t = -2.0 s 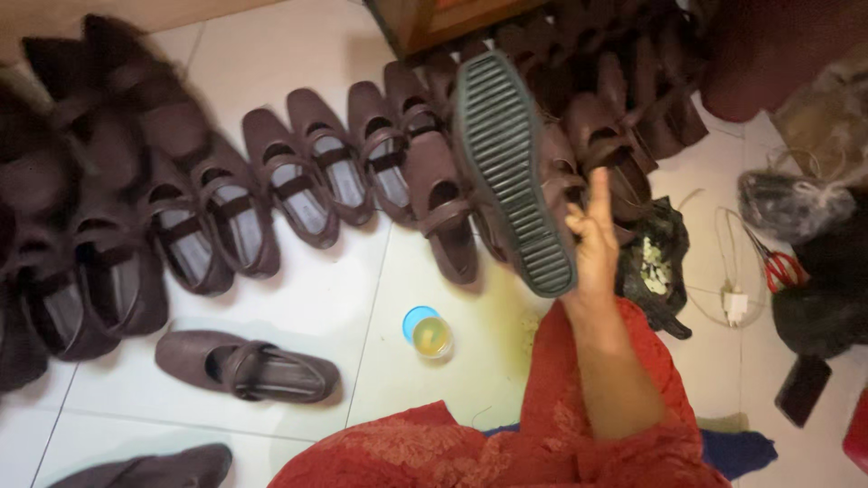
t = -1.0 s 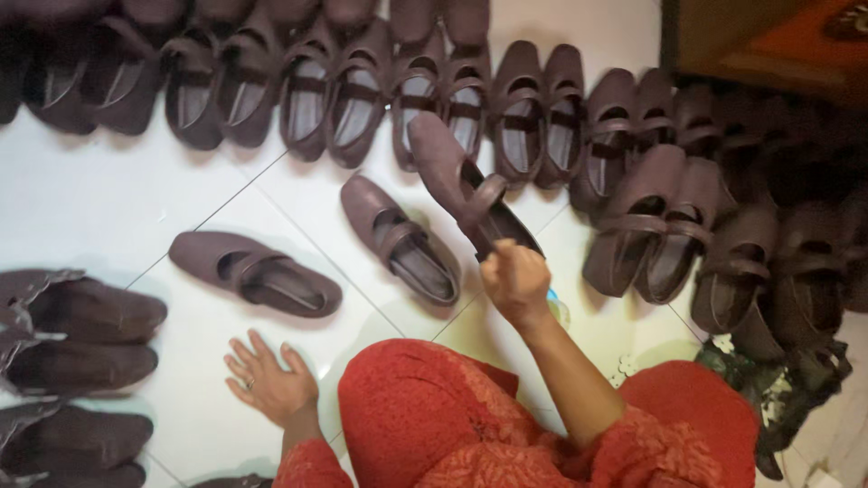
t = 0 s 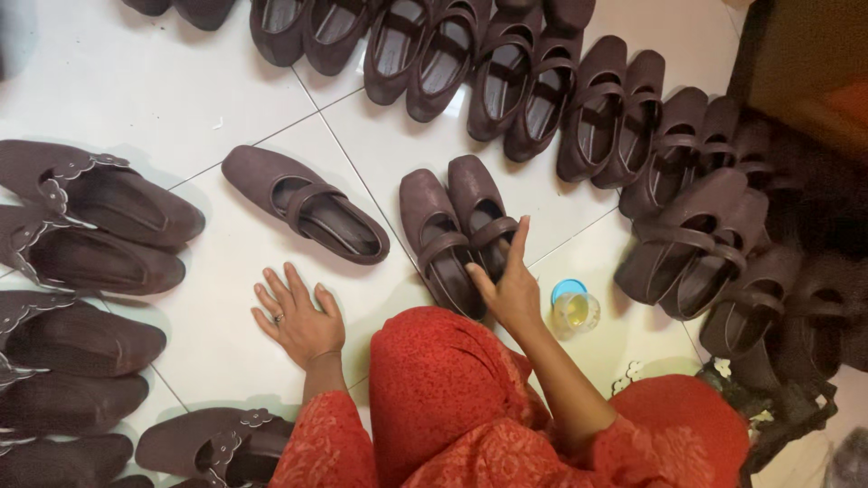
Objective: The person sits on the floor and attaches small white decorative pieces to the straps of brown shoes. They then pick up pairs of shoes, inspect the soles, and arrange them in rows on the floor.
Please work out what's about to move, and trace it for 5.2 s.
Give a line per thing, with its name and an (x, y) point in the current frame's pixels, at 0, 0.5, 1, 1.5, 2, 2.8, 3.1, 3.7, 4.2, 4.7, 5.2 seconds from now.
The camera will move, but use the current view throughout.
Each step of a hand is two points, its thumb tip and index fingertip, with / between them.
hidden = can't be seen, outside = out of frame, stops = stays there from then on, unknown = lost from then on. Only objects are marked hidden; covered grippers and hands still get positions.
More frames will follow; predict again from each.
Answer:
brown strap shoe: (305, 205) (305, 205) (305, 205) (330, 164) (305, 115) (280, 141) (305, 147) (315, 106) stops
left hand: (319, 281)/(284, 254) (342, 276)/(306, 251) (370, 270)/(336, 245) (383, 273)/(351, 250) (384, 274)/(354, 252) (380, 279)/(350, 256) (374, 280)/(343, 258) (385, 279)/(353, 257) (411, 293)/(377, 270) (418, 279)/(384, 257) (424, 274)/(390, 252)
right hand: (468, 264)/(537, 212) (492, 243)/(536, 188) (405, 251)/(413, 191) (435, 198)/(417, 135) (443, 155)/(393, 152) (402, 188)/(383, 120) (372, 228)/(379, 139) (341, 164)/(339, 84) (120, 140)/(46, 23) (191, 141)/(109, 33) (279, 125)/(215, 27)

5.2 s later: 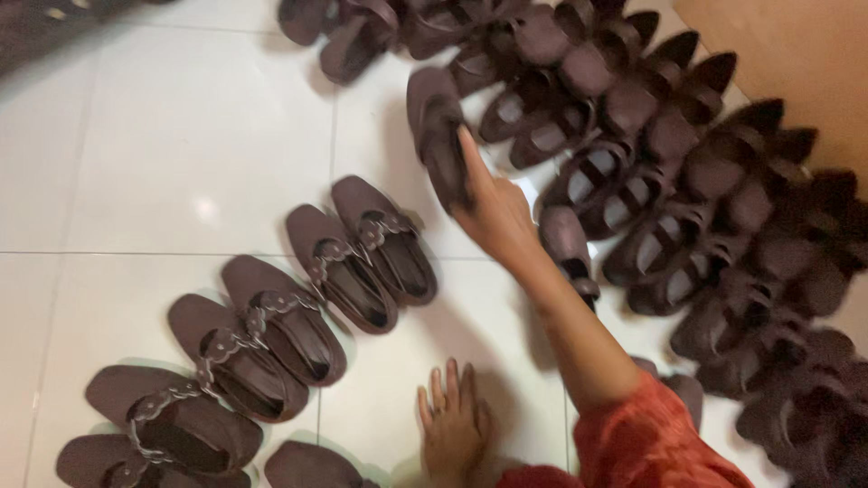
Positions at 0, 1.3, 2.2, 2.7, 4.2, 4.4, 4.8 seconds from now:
brown strap shoe: (568, 255) (568, 255) (568, 255) (531, 263) (575, 286) (575, 288) (565, 289)
brown strap shoe: (441, 136) (585, 292) (476, 283) (468, 278) (642, 337) (640, 337) (632, 338)
left hand: (483, 399)/(466, 359) (432, 363)/(418, 323) (415, 365)/(401, 325) (415, 369)/(400, 330) (412, 366)/(399, 329) (409, 366)/(397, 328) (402, 364)/(387, 325)
right hand: (455, 214)/(468, 137) (589, 346)/(563, 331) (425, 332)/(492, 283) (443, 281)/(514, 232) (573, 302)/(619, 273) (567, 297)/(614, 269) (551, 298)/(609, 270)

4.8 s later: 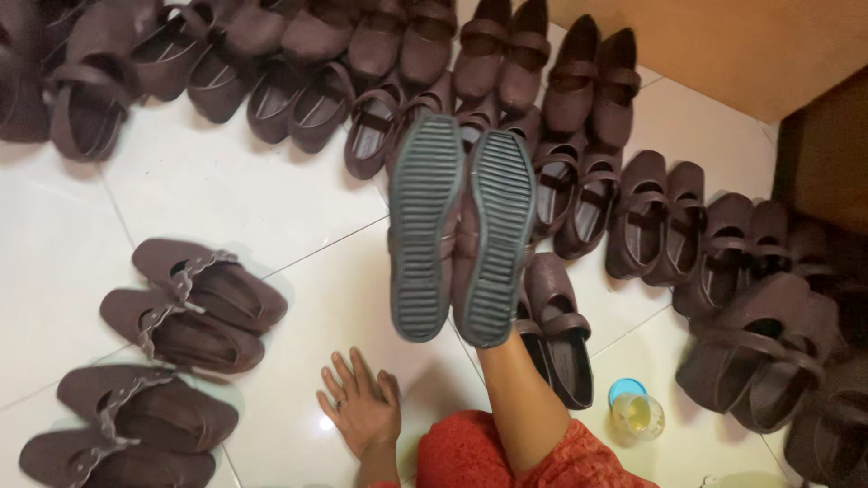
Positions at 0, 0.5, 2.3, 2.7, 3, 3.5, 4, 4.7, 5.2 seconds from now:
brown strap shoe: (423, 228) (530, 238) (732, 72) (717, 103) stops
brown strap shoe: (494, 237) (509, 248) (676, 74) (685, 75) stops
pair of brown strap shoes: (591, 84) (591, 84) (591, 84) (591, 84) (582, 93) (431, 255) (424, 305) (447, 269) (429, 272)
left hand: (382, 371)/(349, 345) (343, 376)/(309, 351) unknown
right hand: (452, 240)/(496, 190) (527, 285)/(585, 215) (668, 125)/(770, 103) (529, 107)/(608, 52) (580, 113)/(653, 54) (446, 249)/(415, 254) (454, 322)/(489, 243) (461, 286)/(473, 228) (440, 270)/(447, 221)

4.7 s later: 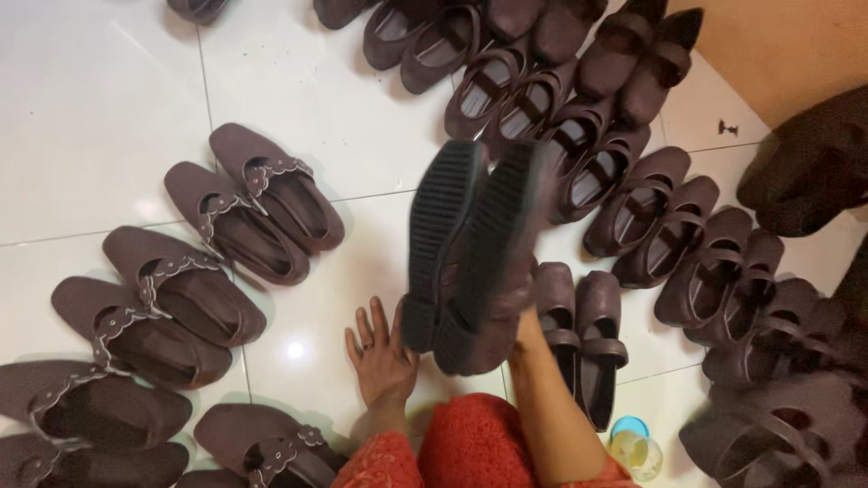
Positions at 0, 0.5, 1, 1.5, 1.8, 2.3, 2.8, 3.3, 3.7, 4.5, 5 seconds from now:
brown strap shoe: (598, 347) (598, 347) (598, 347) (598, 347) (598, 347) (598, 347) (563, 324) (587, 352) (587, 303) (592, 299) (586, 304)
brown strap shoe: (556, 325) (556, 325) (556, 325) (556, 325) (556, 325) (556, 325) (509, 327) (658, 397) (653, 346) (657, 336) (650, 339)
pair of brown strap shoes: (475, 255) (460, 251) (465, 250) (468, 251) (427, 266) (474, 281) stops
left hand: (412, 340)/(402, 302) (405, 342)/(393, 304) (396, 343)/(389, 304) (396, 339)/(389, 302) (376, 359)/(366, 310) (354, 335)/(350, 295) (338, 328)/(337, 287) (331, 320)/(329, 279) (328, 315)/(325, 276) (319, 319)/(319, 280) (324, 321)/(322, 281)
right hand: (483, 276)/(509, 223) (469, 253)/(487, 209) (470, 246)/(488, 202) (470, 247)/(489, 203) (438, 291)/(491, 236) (431, 324)/(498, 282) (502, 353)/(577, 320) (591, 382)/(612, 329) (581, 328)/(584, 268) (569, 320)/(573, 260) (564, 328)/(570, 267)

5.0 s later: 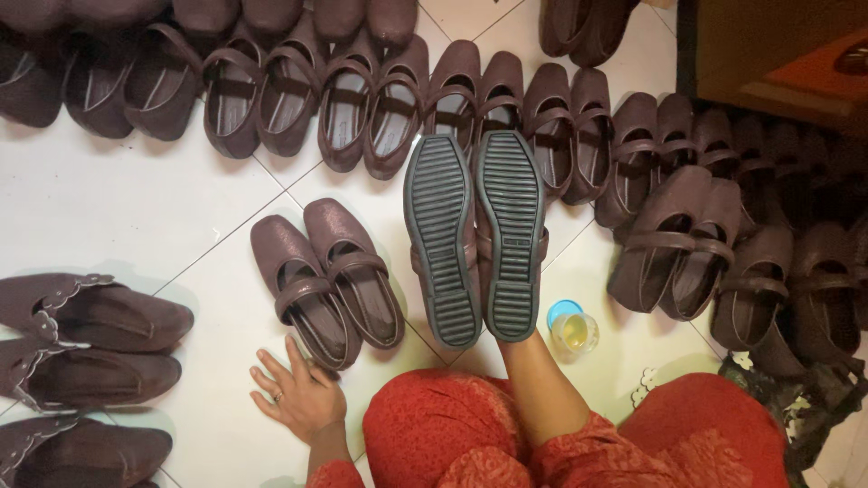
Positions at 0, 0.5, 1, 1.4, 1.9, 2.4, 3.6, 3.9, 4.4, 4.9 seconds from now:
brown strap shoe: (442, 239) (504, 244) (504, 260) stops
brown strap shoe: (510, 235) (467, 269) (460, 279) stops
pair of brown strap shoes: outside outside outside outside outside outside (378, 212) (368, 203) (376, 206) (365, 205)
left hand: (311, 364)/(286, 332) (312, 359)/(288, 327) (310, 352)/(286, 322) (332, 342)/(306, 317) (344, 351)/(321, 331) (355, 372)/(333, 352) (352, 376)/(325, 353) (358, 374)/(330, 351) (361, 371)/(335, 349) (364, 364)/(338, 341)
right hand: (494, 248)/(478, 188) (497, 281)/(550, 223) (456, 288)/(497, 239) (360, 304)/(344, 237) (371, 155)/(373, 69) (398, 13)/outside (409, 255)/(405, 181) (408, 234)/(442, 144) (439, 236)/(442, 161) (408, 216)/(374, 165)

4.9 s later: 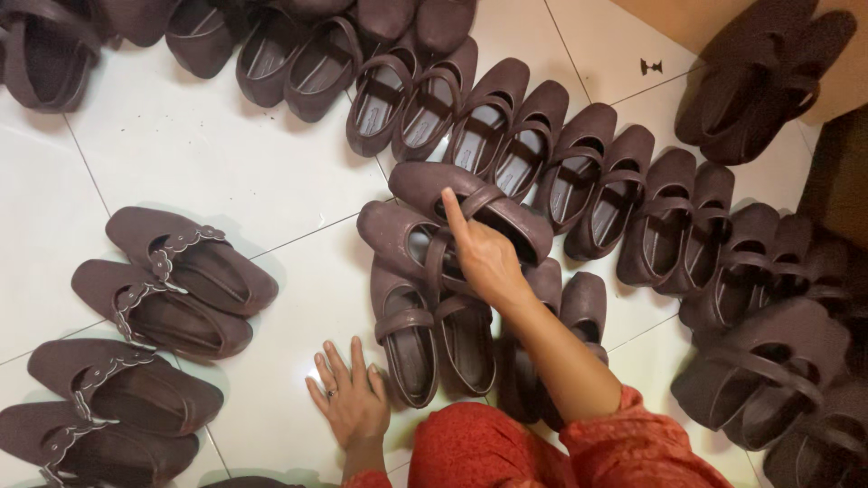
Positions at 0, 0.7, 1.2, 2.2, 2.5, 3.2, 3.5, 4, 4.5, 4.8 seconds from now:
pair of brown strap shoes: (452, 233) (564, 200) (465, 185) (511, 207) (500, 199) (383, 270) (387, 262) (373, 248) (387, 256) (387, 256)
right hand: (464, 242)/(451, 186) (598, 223)/(592, 185) (507, 185)/(498, 151) (506, 233)/(519, 179) (504, 229)/(533, 156) (391, 264)/(376, 196) (391, 283)/(402, 196) (395, 251)/(366, 180) (385, 243)/(384, 166) (396, 95)/(409, 2)

